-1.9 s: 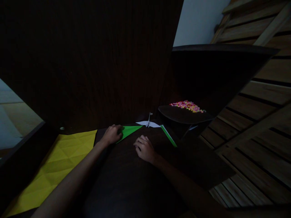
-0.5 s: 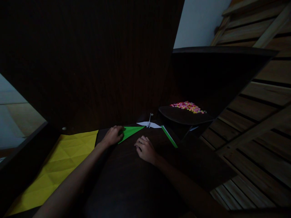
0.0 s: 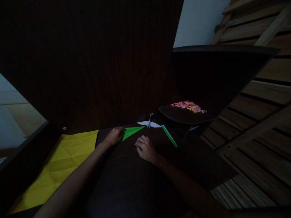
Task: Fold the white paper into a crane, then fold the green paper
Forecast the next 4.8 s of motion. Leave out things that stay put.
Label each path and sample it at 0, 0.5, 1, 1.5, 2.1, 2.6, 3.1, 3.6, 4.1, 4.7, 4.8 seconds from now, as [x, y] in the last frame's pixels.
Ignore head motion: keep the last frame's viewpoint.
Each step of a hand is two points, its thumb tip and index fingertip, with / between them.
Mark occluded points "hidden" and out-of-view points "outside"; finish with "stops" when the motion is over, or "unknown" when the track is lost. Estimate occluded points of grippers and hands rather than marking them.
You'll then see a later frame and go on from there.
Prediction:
green paper airplane: [129, 131] [128, 131] [127, 130] [128, 131] [125, 138] [125, 143] [117, 143] [115, 139] stops
left hand: [121, 134]/[126, 131] [121, 134]/[125, 131] [120, 133]/[124, 129] [123, 133]/[125, 131] [118, 138]/[121, 138] [115, 144]/[120, 143] [130, 147]/[132, 147] [128, 143]/[132, 143] [130, 146]/[134, 147] [128, 144]/[132, 146] [128, 144]/[132, 147]
right hand: [137, 146]/[134, 147] [137, 146]/[134, 147] [137, 146]/[134, 147] [137, 146]/[134, 147] [138, 140]/[135, 137] [138, 141]/[137, 143] [139, 142]/[139, 146] [138, 141]/[137, 142] [139, 142]/[136, 146] [138, 140]/[136, 142] [138, 140]/[136, 143]

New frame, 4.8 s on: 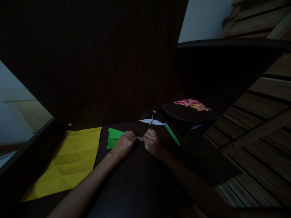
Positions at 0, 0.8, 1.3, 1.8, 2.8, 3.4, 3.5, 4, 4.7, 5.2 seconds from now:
green paper airplane: [117, 137] [115, 136] [114, 132] [121, 129] [123, 127] [124, 128] [128, 129] stops
yellow creased paper sheet: [71, 159] [71, 159] [71, 159] [71, 159] [71, 159] [71, 159] [71, 159] [68, 162] [75, 169] [78, 170]
left hand: [131, 140]/[135, 143] [128, 139]/[133, 141] [126, 137]/[130, 138] [133, 130]/[133, 129] [138, 129]/[137, 126] [136, 132]/[138, 130] [136, 136]/[138, 134] [100, 141]/[97, 134] [98, 149]/[96, 141] [97, 151]/[95, 142]
right hand: [141, 137]/[139, 140] [142, 136]/[139, 137] [144, 136]/[141, 132] [142, 142]/[139, 144] [141, 143]/[138, 144] [141, 143]/[139, 144] [141, 143]/[139, 144] [142, 142]/[139, 144] [140, 139]/[137, 140] [139, 127]/[134, 126]

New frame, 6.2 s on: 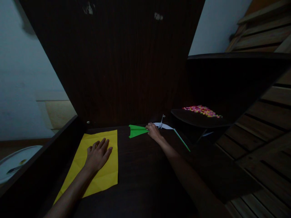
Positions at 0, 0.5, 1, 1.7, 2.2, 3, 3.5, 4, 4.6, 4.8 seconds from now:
yellow creased paper sheet: [93, 162] [93, 162] [93, 162] [93, 162] [93, 162] [93, 162] [94, 164] [105, 179] [108, 182] [112, 181]
left hand: [110, 148]/[108, 141] [110, 148]/[108, 141] [110, 148]/[108, 141] [110, 148]/[108, 141] [110, 148]/[108, 141] [110, 148]/[108, 140] [111, 149]/[109, 141] [115, 158]/[115, 152] [117, 159]/[117, 148] [116, 156]/[116, 146]
right hand: [149, 130]/[145, 130] [147, 130]/[145, 130] [148, 130]/[145, 130] [147, 130]/[143, 128] [147, 130]/[143, 128] [146, 130]/[143, 128] [142, 133]/[139, 132] [130, 153]/[126, 153] [123, 159]/[126, 149] [125, 159]/[127, 152]

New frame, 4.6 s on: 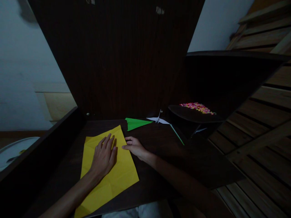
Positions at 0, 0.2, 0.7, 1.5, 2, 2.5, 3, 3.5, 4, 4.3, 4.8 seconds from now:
yellow creased paper sheet: [106, 167] [110, 165] [129, 141] [133, 140] [137, 138] [135, 138] [135, 140] [137, 150] [137, 154] stops
left hand: [115, 147]/[115, 138] [114, 145]/[115, 136] [108, 128]/[105, 122] [120, 138]/[120, 136] [119, 137]/[119, 133] [120, 138]/[119, 134] [119, 139]/[118, 135] [114, 139]/[118, 140] [126, 150]/[128, 145] [127, 154]/[134, 146] [130, 167]/[135, 146]
right hand: [121, 148]/[123, 140] [123, 148]/[124, 142] [143, 134]/[143, 130] [147, 133]/[147, 133] [149, 132]/[150, 131] [148, 133]/[149, 132] [149, 133]/[149, 132] [153, 133]/[150, 134] [144, 143]/[142, 140] [138, 153]/[134, 142] [139, 150]/[140, 135]

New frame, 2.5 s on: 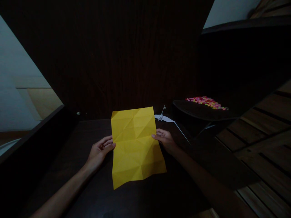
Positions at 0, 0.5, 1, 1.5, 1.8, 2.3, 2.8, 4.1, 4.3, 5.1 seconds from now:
yellow creased paper sheet: [136, 143] [135, 144] [138, 158] [138, 161] [138, 161] [137, 162] [136, 159] stops
left hand: [117, 144]/[116, 137] [116, 144]/[115, 139] [109, 145]/[115, 146] [125, 157]/[127, 150] [126, 162]/[135, 151] [131, 178]/[136, 152] [128, 172]/[133, 150] stops
right hand: [152, 136]/[152, 133] [152, 136]/[152, 133] [156, 135]/[153, 137] [146, 147]/[144, 144] [139, 160]/[135, 146] [140, 155]/[141, 136] [142, 151]/[144, 136] [142, 155]/[135, 146] [140, 159]/[135, 149] [140, 156]/[134, 148]

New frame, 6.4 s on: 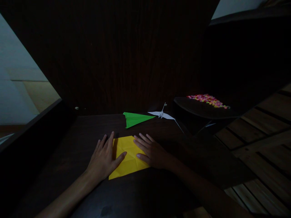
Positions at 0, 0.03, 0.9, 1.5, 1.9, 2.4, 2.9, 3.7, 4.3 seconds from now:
left hand: [125, 153]/[114, 133] [125, 153]/[114, 133] [122, 149]/[116, 131] [122, 151]/[120, 134] [125, 157]/[127, 142] [127, 161]/[135, 155] [128, 162]/[135, 158] [130, 169]/[137, 158] [130, 171]/[138, 158]

